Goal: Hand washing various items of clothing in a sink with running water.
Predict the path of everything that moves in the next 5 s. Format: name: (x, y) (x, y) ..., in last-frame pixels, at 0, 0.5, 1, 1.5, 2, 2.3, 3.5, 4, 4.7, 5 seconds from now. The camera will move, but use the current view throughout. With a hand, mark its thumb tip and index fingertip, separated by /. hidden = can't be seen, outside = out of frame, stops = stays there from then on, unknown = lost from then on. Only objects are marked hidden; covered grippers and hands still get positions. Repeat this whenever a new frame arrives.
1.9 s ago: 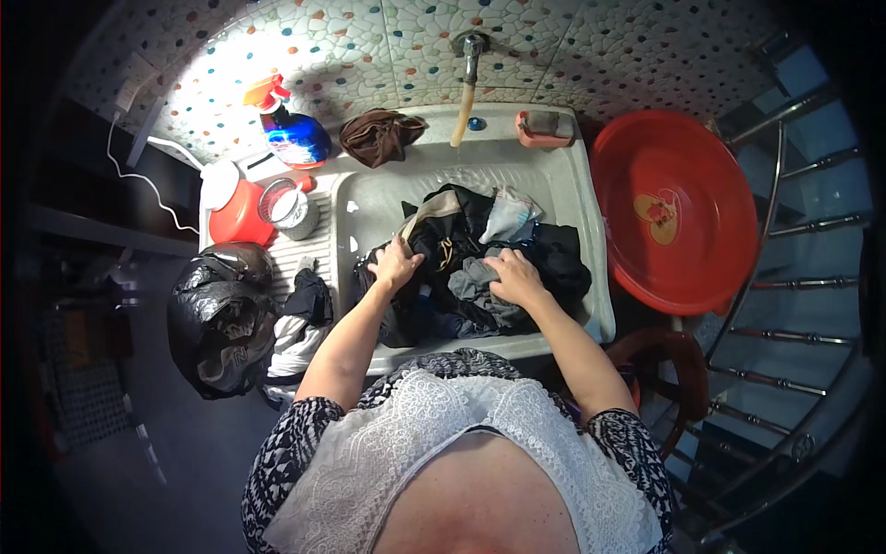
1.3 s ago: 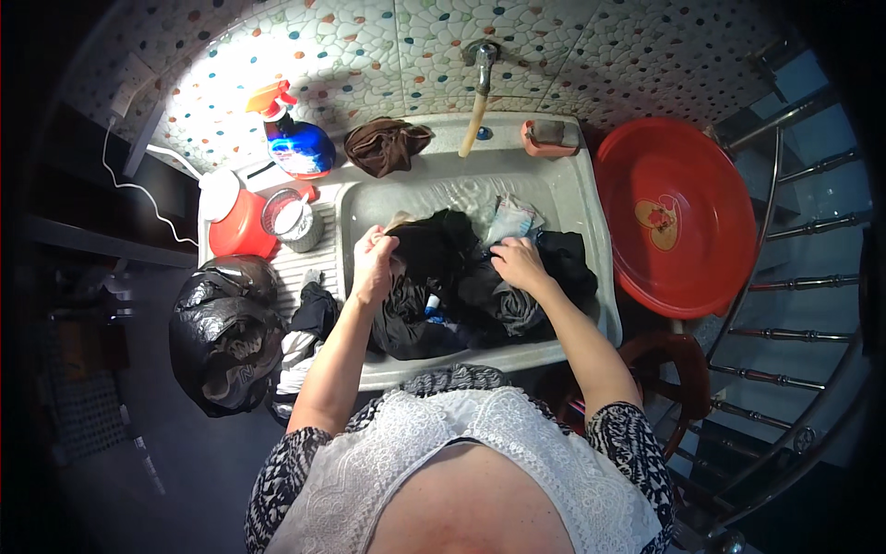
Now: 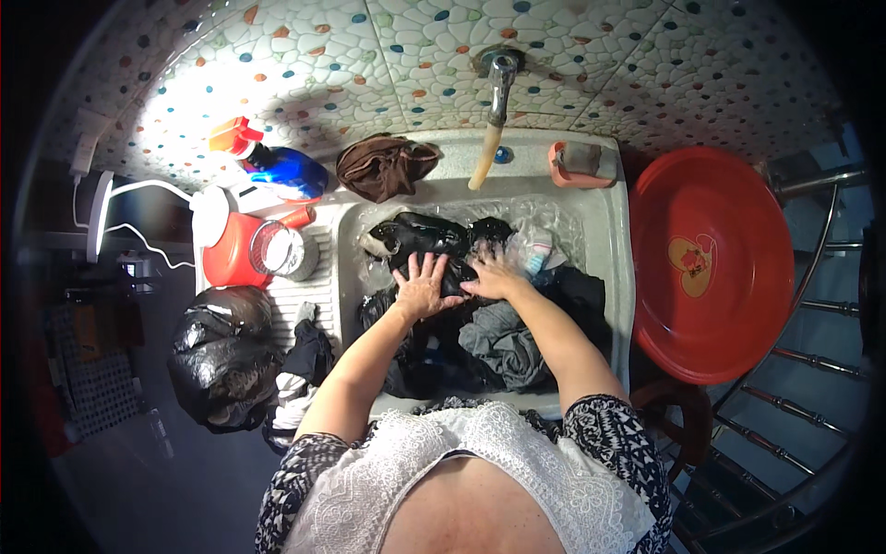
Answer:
black trousers with beige waistband: (435, 247) (438, 246) (435, 251) (387, 223) (453, 255) (459, 251) (478, 263) (506, 309) (494, 305) (506, 300)
left hand: (457, 298)/(437, 257) (402, 278)/(391, 253) (431, 276)/(436, 279) (301, 224)/(335, 194) (398, 246)/(396, 240) (459, 286)/(449, 261) (494, 314)/(487, 311) (582, 462)/(564, 443) (586, 433)/(567, 423) (579, 437)/(562, 428)
right hand: (466, 284)/(472, 255) (528, 257)/(538, 242) (477, 269)/(478, 269) (455, 273)/(452, 254) (513, 227)/(502, 227) (488, 259)/(472, 236) (478, 302)/(473, 299) (473, 310)/(467, 306) (474, 313)/(468, 307) (473, 302)/(467, 297)

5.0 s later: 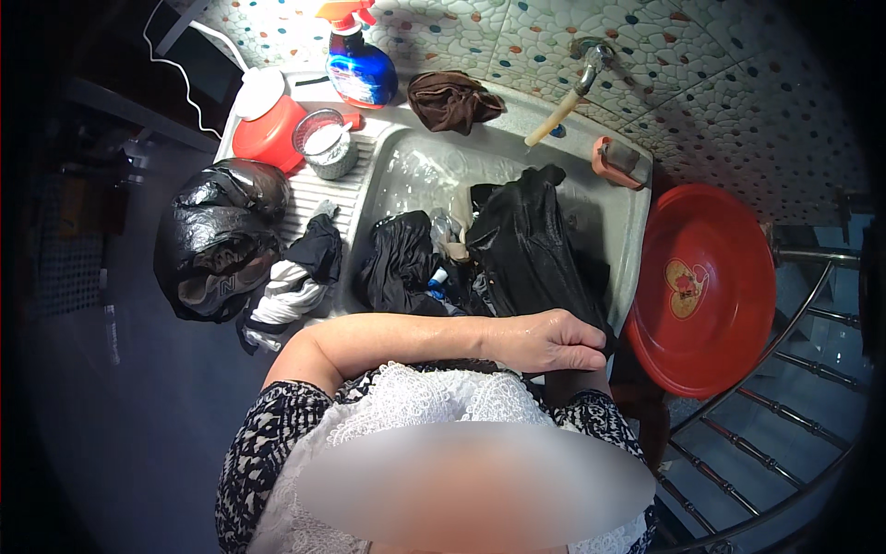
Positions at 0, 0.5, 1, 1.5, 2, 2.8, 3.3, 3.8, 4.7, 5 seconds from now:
black trousers with beige waistband: (529, 252) (452, 207) (490, 207) (454, 177) (486, 224) (451, 204) (465, 212) (456, 213) (449, 221) (463, 219)
left hand: (601, 363)/(578, 360) (399, 158)/(391, 158) (481, 171)/(486, 157) (411, 114)/(458, 106) (458, 224)/(457, 221) (382, 193)/(404, 193) (409, 228)/(413, 224) (411, 224)/(421, 208) (388, 189)/(424, 193) (420, 207)/(446, 207)
right hand: (481, 259)/(477, 252) (505, 237)/(508, 236) (515, 166)/(516, 152) (523, 208)/(518, 197) (497, 189)/(493, 200) (475, 209)/(472, 201) (429, 267)/(424, 257) (443, 254)/(435, 247) (499, 208)/(498, 203) (442, 239)/(431, 236)

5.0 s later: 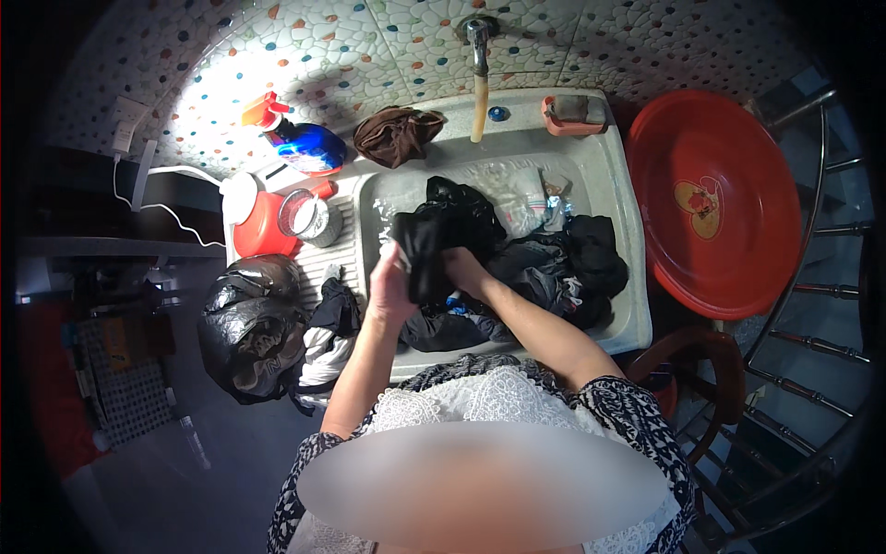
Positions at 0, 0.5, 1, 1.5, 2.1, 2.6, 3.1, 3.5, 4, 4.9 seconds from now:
black trousers with beige waistband: (440, 235) (398, 241) (471, 207) (469, 204) (463, 218) (449, 215) (443, 221) (423, 155) (450, 205) (451, 212)
left hand: (388, 245)/(414, 234) (303, 229)/(327, 205) (386, 183)/(388, 195) (429, 212)/(415, 193) (435, 221)/(419, 196) (428, 247)/(427, 232) (429, 256)/(401, 219) (468, 227)/(451, 181) (416, 224)/(393, 185) (417, 221)/(416, 195)
right hand: (436, 260)/(426, 262) (457, 226)/(451, 225) (559, 196)/(565, 183) (465, 214)/(458, 190) (480, 221)/(475, 193) (498, 213)/(495, 189) (439, 215)/(438, 215) (412, 114)/(389, 110) (510, 195)/(496, 168) (464, 233)/(457, 206)

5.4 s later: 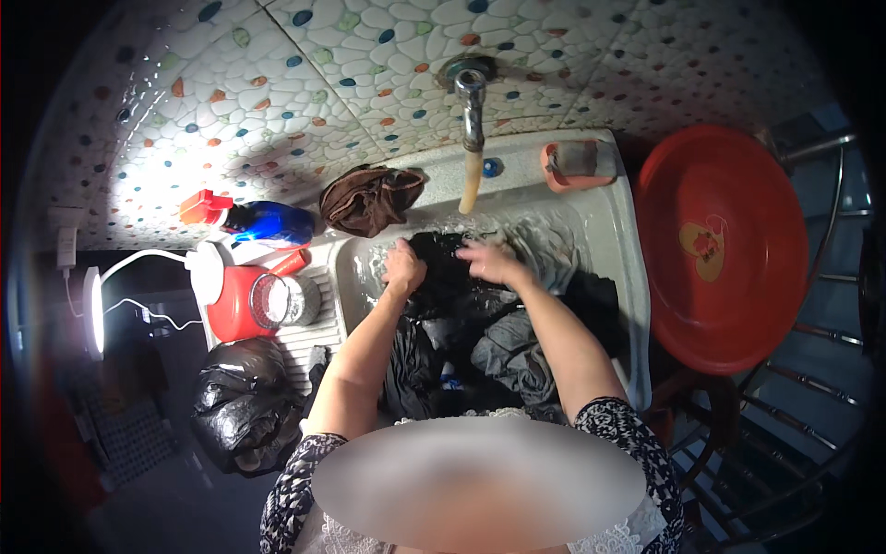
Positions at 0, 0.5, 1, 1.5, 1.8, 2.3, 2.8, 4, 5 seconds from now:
black trousers with beige waistband: (443, 266) (448, 290) (467, 399) (431, 368) (440, 360) (452, 356) (453, 402) (471, 387) (672, 274)
left hand: (404, 269)/(392, 254) (429, 322)/(432, 270) (422, 399)/(442, 355) (363, 322)/(409, 296) (386, 329)/(395, 282) (391, 355)/(427, 328) (409, 314)/(454, 324) (426, 339)/(458, 346) (377, 366)/(382, 363)
right hand: (459, 276)/(447, 253) (503, 238)/(474, 267) (476, 315)/(458, 319) (467, 325)/(429, 325) (487, 312)/(436, 329) (474, 291)/(463, 290) (438, 386)/(439, 374) (486, 343)/(481, 343) (572, 252)/(568, 232)

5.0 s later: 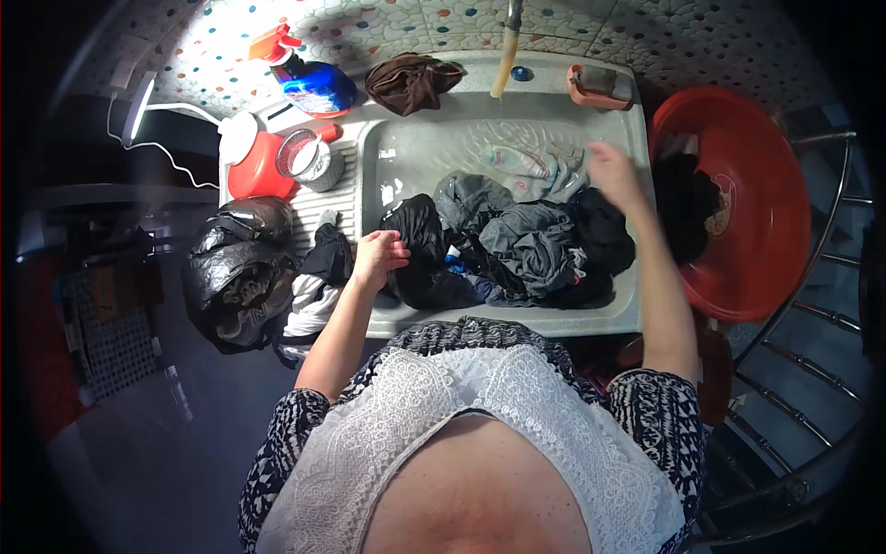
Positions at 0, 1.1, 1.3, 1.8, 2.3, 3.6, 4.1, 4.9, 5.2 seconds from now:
small grey garment: (468, 198) (476, 197) (477, 200) (472, 203) (439, 192) (427, 227) (426, 247) stops
white socks with pastel stripes: (529, 169) (529, 169) (529, 169) (529, 169) (548, 185) (503, 144) (503, 144) (466, 157) (417, 160)
left hand: (392, 235)/(397, 235) (456, 213)/(454, 206) (467, 219)/(457, 209) (441, 186)/(452, 183) (339, 207)/(384, 170) (433, 202)/(418, 212) (443, 188)/(450, 197) (420, 182)/(433, 186) (378, 166)/(387, 159)
right hand: (601, 160)/(600, 145) outside outside outside (526, 169)/(527, 167) (564, 158)/(567, 152) (558, 147)/(564, 156) (426, 220)/(428, 208) (558, 185)/(556, 182)

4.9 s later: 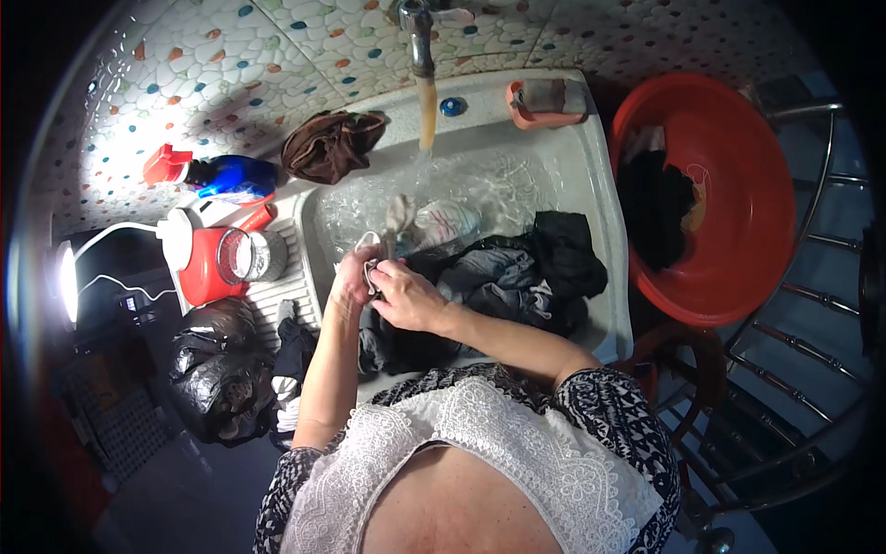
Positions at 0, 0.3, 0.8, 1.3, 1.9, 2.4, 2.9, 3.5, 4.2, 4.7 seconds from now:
white socks with pastel stripes: (408, 233) (357, 245) (380, 262) (378, 262) (373, 261) (361, 270) (365, 262) (414, 230) (435, 210) (413, 220)
grey-white sock with red lettering: (537, 301) (537, 301) (542, 302) (546, 312) (533, 260) (469, 196) (473, 198) (451, 206) (444, 202) (436, 214)
left hand: (372, 242)/(387, 242) (324, 237)/(332, 226) (365, 269)/(370, 260) (363, 263)/(368, 256) (367, 265)/(370, 255) (369, 272)/(372, 259) (368, 278)/(372, 264) (374, 224)/(409, 225) (406, 222)/(425, 214) (372, 209)/(403, 221)
right hand: (383, 294)/(383, 280) (517, 222)/(514, 217) (537, 313)/(540, 285) (543, 329)/(555, 311) (571, 267)/(577, 244) (522, 198)/(522, 192) (439, 214)/(445, 181) (416, 260)/(405, 237) (467, 173)/(440, 178) (453, 179)/(476, 184)

